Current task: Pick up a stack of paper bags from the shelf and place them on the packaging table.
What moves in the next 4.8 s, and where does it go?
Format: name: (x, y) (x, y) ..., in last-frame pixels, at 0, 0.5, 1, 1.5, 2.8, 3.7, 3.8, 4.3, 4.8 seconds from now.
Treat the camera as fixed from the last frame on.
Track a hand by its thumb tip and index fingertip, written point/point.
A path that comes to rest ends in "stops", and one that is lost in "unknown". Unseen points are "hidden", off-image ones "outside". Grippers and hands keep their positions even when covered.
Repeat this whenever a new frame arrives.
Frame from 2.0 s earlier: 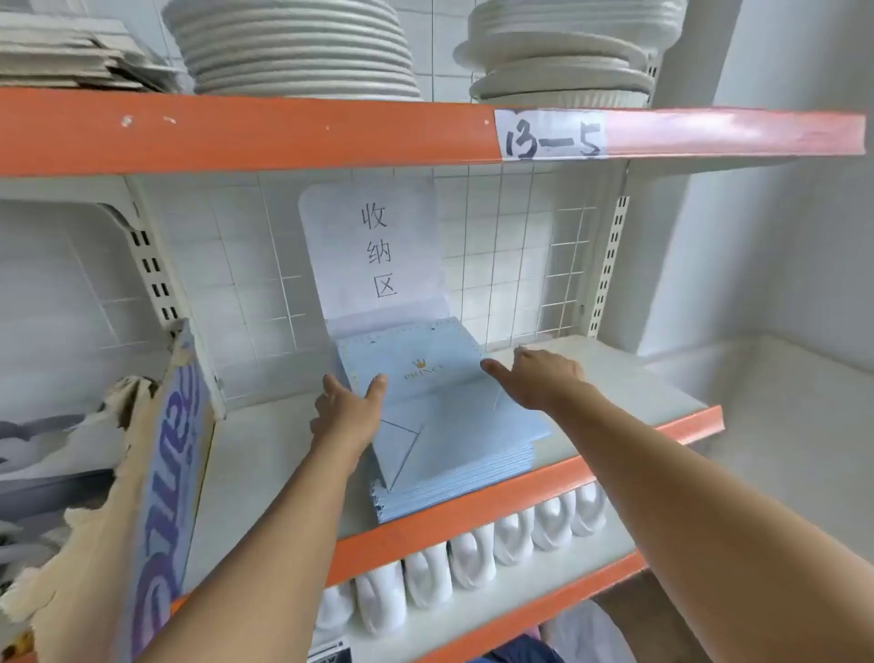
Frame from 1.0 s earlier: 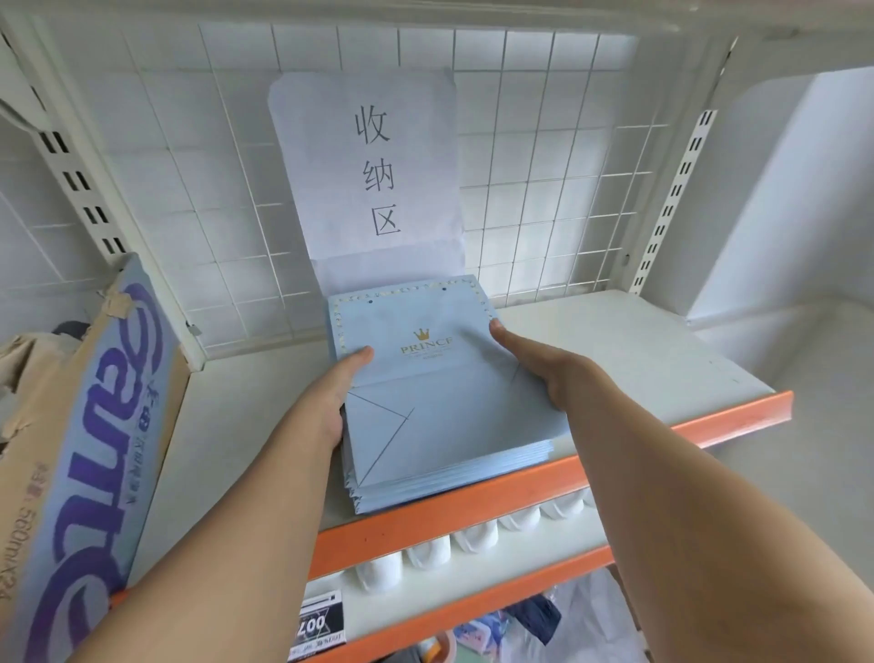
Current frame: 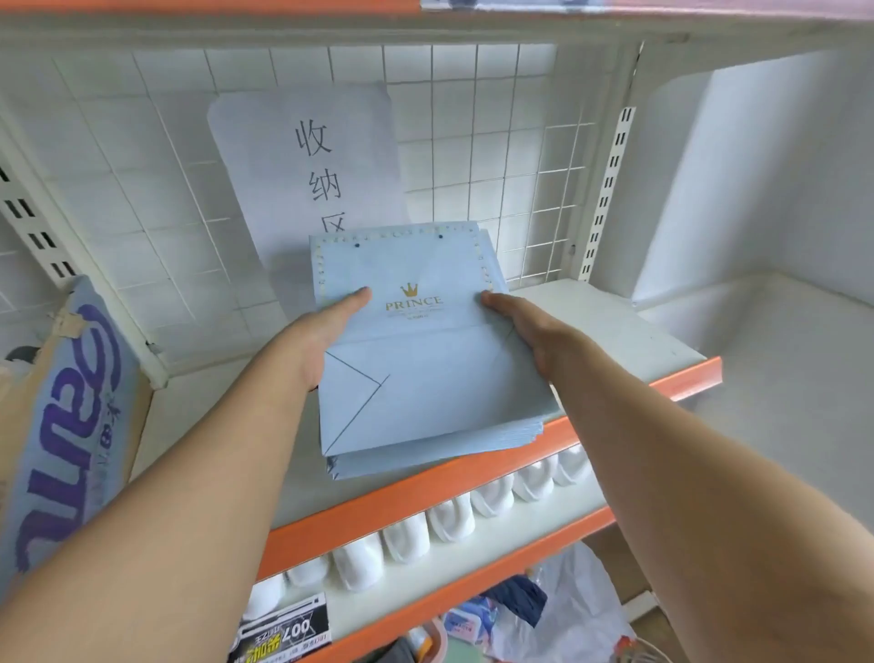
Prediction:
stack of light blue paper bags: (426, 344) (607, 416) outside hidden hidden hidden hidden hidden hidden
left hand: (377, 289)/(365, 316) (582, 354)/(540, 359) outside unknown
right hand: (478, 298)/(470, 320) (703, 385)/(680, 394) outside unknown

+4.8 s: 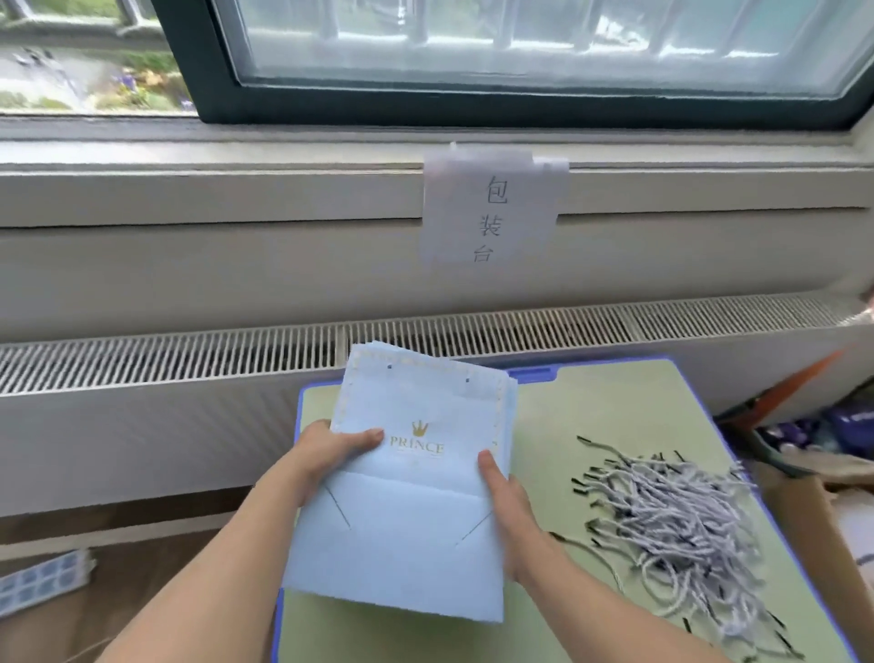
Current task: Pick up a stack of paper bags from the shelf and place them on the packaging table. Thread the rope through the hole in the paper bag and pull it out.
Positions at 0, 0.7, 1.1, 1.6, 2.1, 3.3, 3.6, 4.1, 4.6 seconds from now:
stack of light blue paper bags: (410, 478) (406, 469) (390, 433) (380, 431) (393, 453) stops
single light blue paper bag: hidden hidden hidden hidden (399, 459) outside outside stops
white twisted rope with black tips: hidden hidden hidden hidden hidden hidden (629, 581) (631, 603) (606, 601)
left hand: (388, 439)/(367, 439) (396, 414)/(375, 384) (387, 375)/(381, 346) (388, 371)/(392, 349) (481, 510)/(445, 432) (578, 541)/(529, 553) (574, 579)/(545, 551) (531, 603)/(547, 558) (522, 601)/(546, 569)
right hand: (472, 452)/(470, 473) (446, 481)/(451, 483) (413, 472)/(413, 476) (506, 403)/(515, 361) (477, 485)/(456, 432) (558, 623)/(550, 594) (565, 516)/(566, 504) (564, 534)/(570, 544) (544, 574)/(546, 594)

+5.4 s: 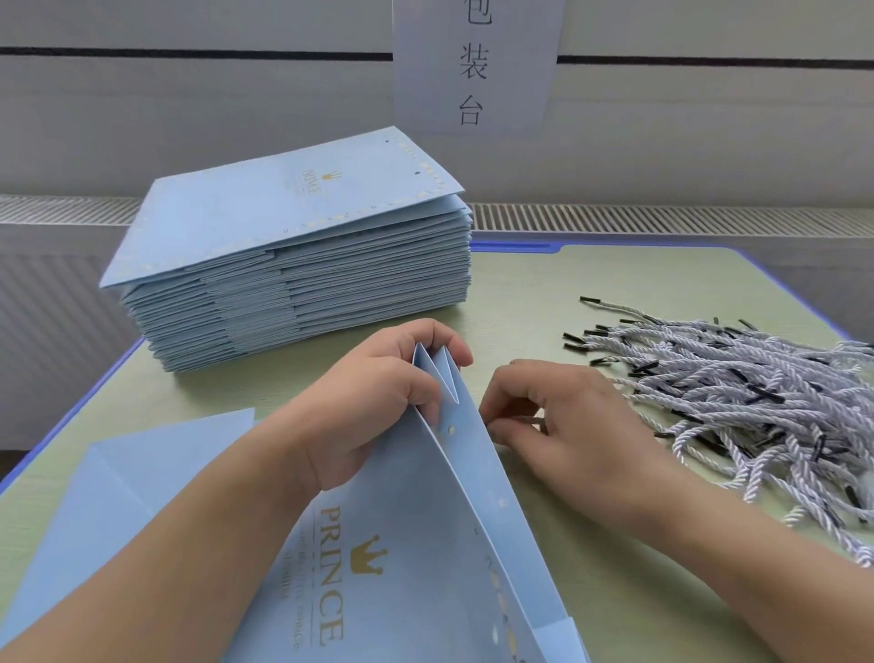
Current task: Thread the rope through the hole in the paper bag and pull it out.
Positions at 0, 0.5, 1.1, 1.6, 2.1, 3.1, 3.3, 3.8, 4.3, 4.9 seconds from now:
white twisted rope with black tips: (553, 435) (554, 442) (557, 451) (536, 450) (520, 444) (678, 282) (600, 425) (585, 460) (582, 478) (573, 480)
left hand: (423, 430)/(475, 381) (421, 424)/(473, 371) (431, 422)/(479, 350) (425, 411)/(463, 351) (408, 411)/(454, 346) (413, 416)/(467, 364) (411, 416)/(469, 366) (406, 413)/(456, 360) (406, 410)/(459, 359) (418, 416)/(470, 371)
right hand: (482, 421)/(474, 431) (446, 430)/(461, 441) (459, 445)/(475, 422) (442, 438)/(434, 447) (487, 406)/(461, 382) outside (629, 426)/(614, 430) (514, 623)/(483, 595) (508, 630)/(517, 575) (482, 592)/(484, 590)

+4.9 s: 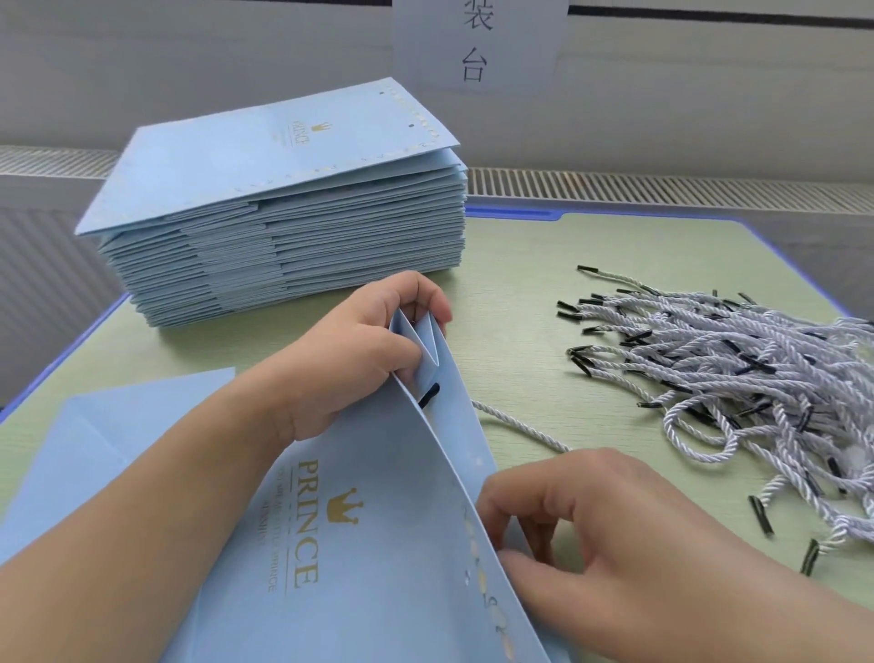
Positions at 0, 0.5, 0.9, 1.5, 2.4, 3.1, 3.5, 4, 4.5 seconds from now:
single light blue paper bag: (287, 503) (283, 505) (283, 506) (278, 525) (192, 585) (372, 598) (296, 501) (302, 490) (303, 487)
white twisted rope with black tips: (553, 443) (574, 500) (609, 438) (551, 481) (639, 377) (410, 456) stops
white twisted rope with black tips: hidden hidden hidden hidden hidden hidden hidden (696, 407) (861, 219)
left hand: (401, 377)/(456, 333) (398, 373)/(448, 325) (403, 370)/(449, 325) (484, 302)/(475, 312) (460, 553)/outside (528, 317)/(524, 335) (570, 362)/(502, 345) (476, 386)/(512, 330) (470, 373)/(506, 344)
right hand: (454, 546)/(456, 544) (483, 356)/(443, 331) (603, 372)/(535, 338) (444, 359)/(461, 315) (691, 393)/(623, 423) (599, 372)/(576, 343) (608, 370)/(585, 353) (635, 414)/(637, 398) outside

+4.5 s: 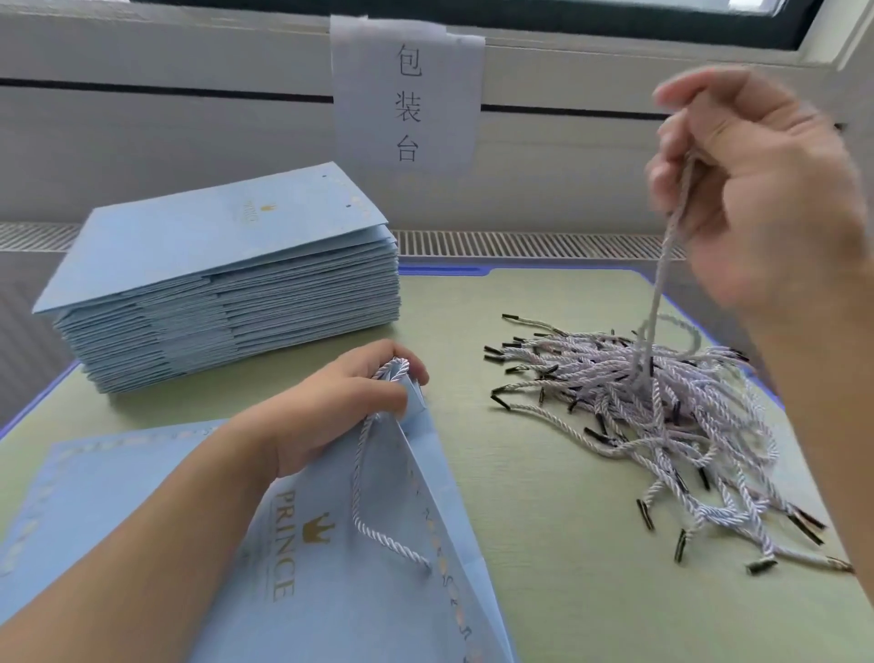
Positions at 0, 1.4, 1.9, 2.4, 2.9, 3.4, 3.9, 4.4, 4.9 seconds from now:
white twisted rope with black tips: (662, 280) (522, 384) (518, 383) (524, 398) (525, 401) (477, 416) (569, 310) (514, 408) (501, 442)
left hand: (402, 413)/(435, 386) (367, 411)/(406, 361) (373, 410)/(413, 363) (363, 411)/(403, 351) (370, 413)/(407, 357) (366, 413)/(403, 359) (370, 414)/(407, 364) (364, 411)/(405, 360) (352, 401)/(391, 348)
right hand: (683, 92)/(677, 79) (406, 416)/(392, 427) (384, 433)/(409, 416) (398, 419)/(399, 401) (390, 417)/(380, 421) (460, 404)/(452, 400) (646, 238)/(613, 247) (520, 407)/(511, 394) (427, 539)/(432, 555)

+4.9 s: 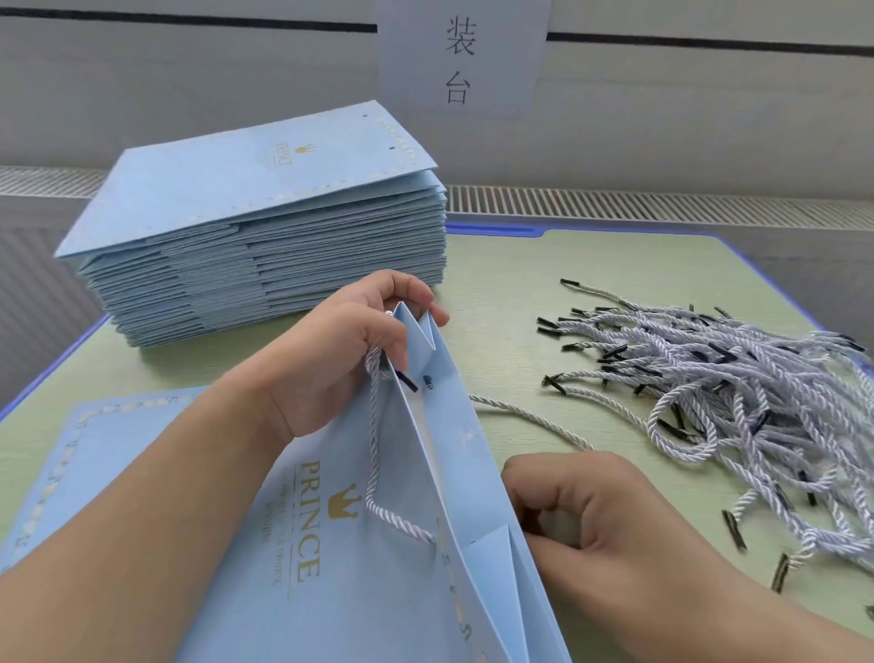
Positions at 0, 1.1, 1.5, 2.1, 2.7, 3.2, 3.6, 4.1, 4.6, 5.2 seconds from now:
single light blue paper bag: (276, 513) (280, 510) (279, 512) (277, 511) (284, 516) (296, 509) (415, 493) (440, 515) (434, 521) (413, 517)
white twisted rope with black tips: (560, 431) (542, 434) (605, 468) (537, 495) (656, 462) (631, 403) (628, 421) (625, 445) stops
left hand: (392, 373)/(437, 315) (410, 387)/(455, 336) (410, 384)/(453, 334) (406, 374)/(449, 321) (438, 399)/(465, 342) (504, 280)/(496, 268) (334, 155)/(283, 151) (416, 363)/(382, 302) (400, 371)/(378, 303) (383, 445)/(340, 371)
right hand: (475, 541)/(479, 559) (490, 547)/(415, 549) (476, 554)/(459, 561) (470, 362)/(446, 318) (586, 383)/(562, 371) (552, 323)/(532, 333) (576, 278)/(587, 223) (423, 336)/(443, 291) (395, 344)/(442, 296) (409, 424)/(465, 352)

